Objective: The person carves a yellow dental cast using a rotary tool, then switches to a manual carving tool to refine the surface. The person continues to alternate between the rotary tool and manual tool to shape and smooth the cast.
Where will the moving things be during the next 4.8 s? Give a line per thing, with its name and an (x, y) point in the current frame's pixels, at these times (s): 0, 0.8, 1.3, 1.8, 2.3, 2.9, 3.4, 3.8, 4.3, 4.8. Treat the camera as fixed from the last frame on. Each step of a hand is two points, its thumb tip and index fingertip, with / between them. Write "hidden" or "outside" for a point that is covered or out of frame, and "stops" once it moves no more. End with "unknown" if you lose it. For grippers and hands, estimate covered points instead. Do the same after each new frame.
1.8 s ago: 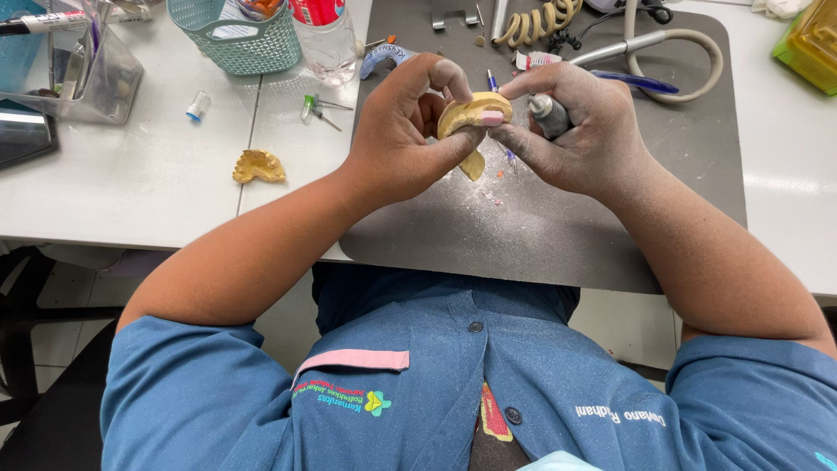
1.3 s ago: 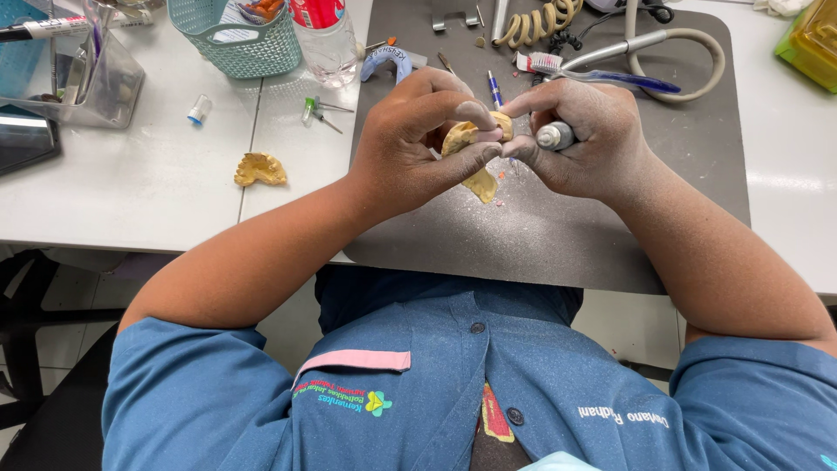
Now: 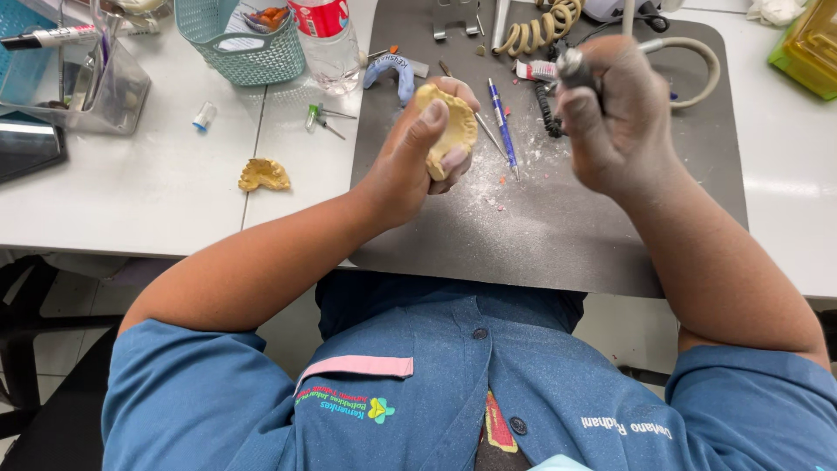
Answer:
yellow dental cast: (451, 128) (451, 130) (454, 139) stops
dark rotary handpiece: (578, 76) (519, 158) (511, 170) (508, 172) (507, 174) stops
left hand: (433, 101)/(469, 113) (467, 134)/(453, 119) (480, 149)/(451, 124) (483, 152)/(452, 123) stops
right hand: (568, 96)/(567, 80) (464, 196)/(529, 173) (468, 200)/(530, 181) (465, 206)/(527, 183) (460, 207)/(526, 183) (463, 209)/(524, 186) (457, 210)/(523, 188) (462, 211)/(523, 187) (457, 215)/(527, 195) (460, 213)/(521, 188)

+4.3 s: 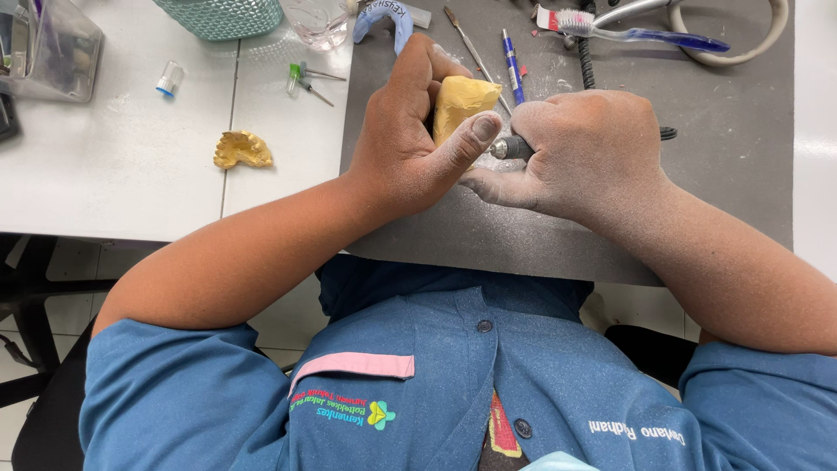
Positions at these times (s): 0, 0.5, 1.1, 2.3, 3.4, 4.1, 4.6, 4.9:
left hand: (494, 126)/(461, 83) (496, 126)/(458, 87) (493, 127)/(457, 92) (497, 132)/(457, 89) (503, 145)/(462, 94) stops

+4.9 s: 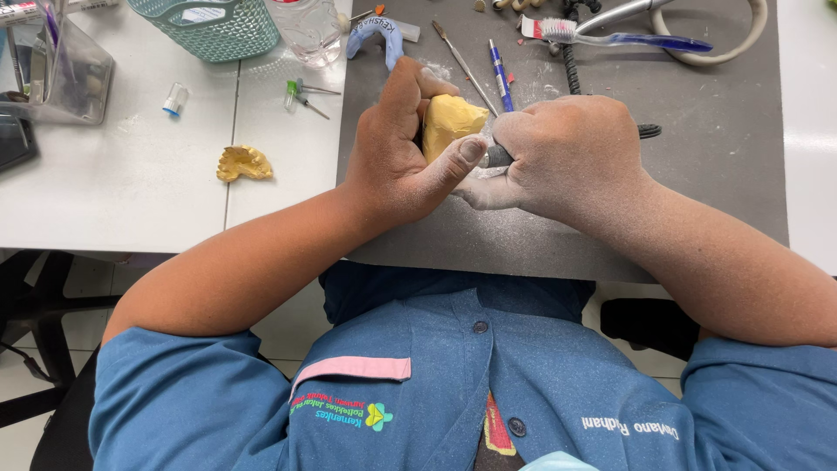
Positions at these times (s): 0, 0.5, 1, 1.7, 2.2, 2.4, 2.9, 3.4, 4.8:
yellow dental cast: (450, 126) (451, 127) (447, 119) (439, 114) (456, 125) (457, 132) (468, 135) (478, 130) (481, 132)
dark rotary handpiece: (504, 156) (502, 154) (507, 157) (572, 125) (575, 137) (577, 139) (550, 141) (542, 141) (537, 145)
left hand: (484, 149)/(444, 104) (482, 147)/(443, 105) (469, 134)/(437, 96) (415, 144)/(454, 76) (446, 148)/(453, 85) (452, 163)/(457, 94) (478, 169)/(468, 98) (481, 168)/(476, 93) (486, 165)/(481, 96)
right hand: (453, 200)/(523, 163) (454, 189)/(521, 160) (459, 185)/(535, 167) (505, 132)/(563, 133) (511, 138)/(563, 142) (511, 152)/(564, 141) (483, 182)/(567, 151) (483, 195)/(574, 153) (478, 195)/(566, 157)

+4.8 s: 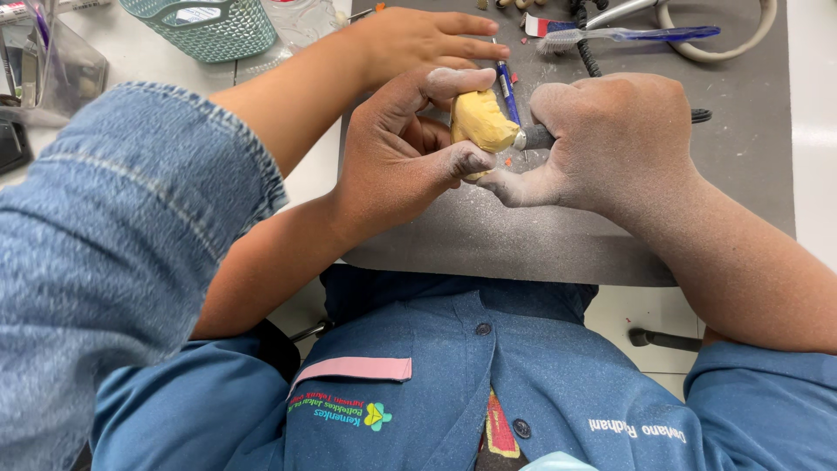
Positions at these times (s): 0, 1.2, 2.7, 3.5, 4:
yellow dental cast: (481, 124) (478, 123) (466, 120) (455, 130) (458, 129)
dark rotary handpiece: (540, 137) (534, 142) (567, 173) (557, 178) (556, 170)
left hand: (487, 158)/(481, 86) (486, 156)/(483, 79) (464, 145)/(468, 80) (479, 161)/(484, 97) (477, 151)/(489, 91)
right hand: (479, 190)/(570, 150) (480, 188)/(565, 153) (490, 171)/(525, 122) (479, 187)/(519, 122) (486, 168)/(521, 117)

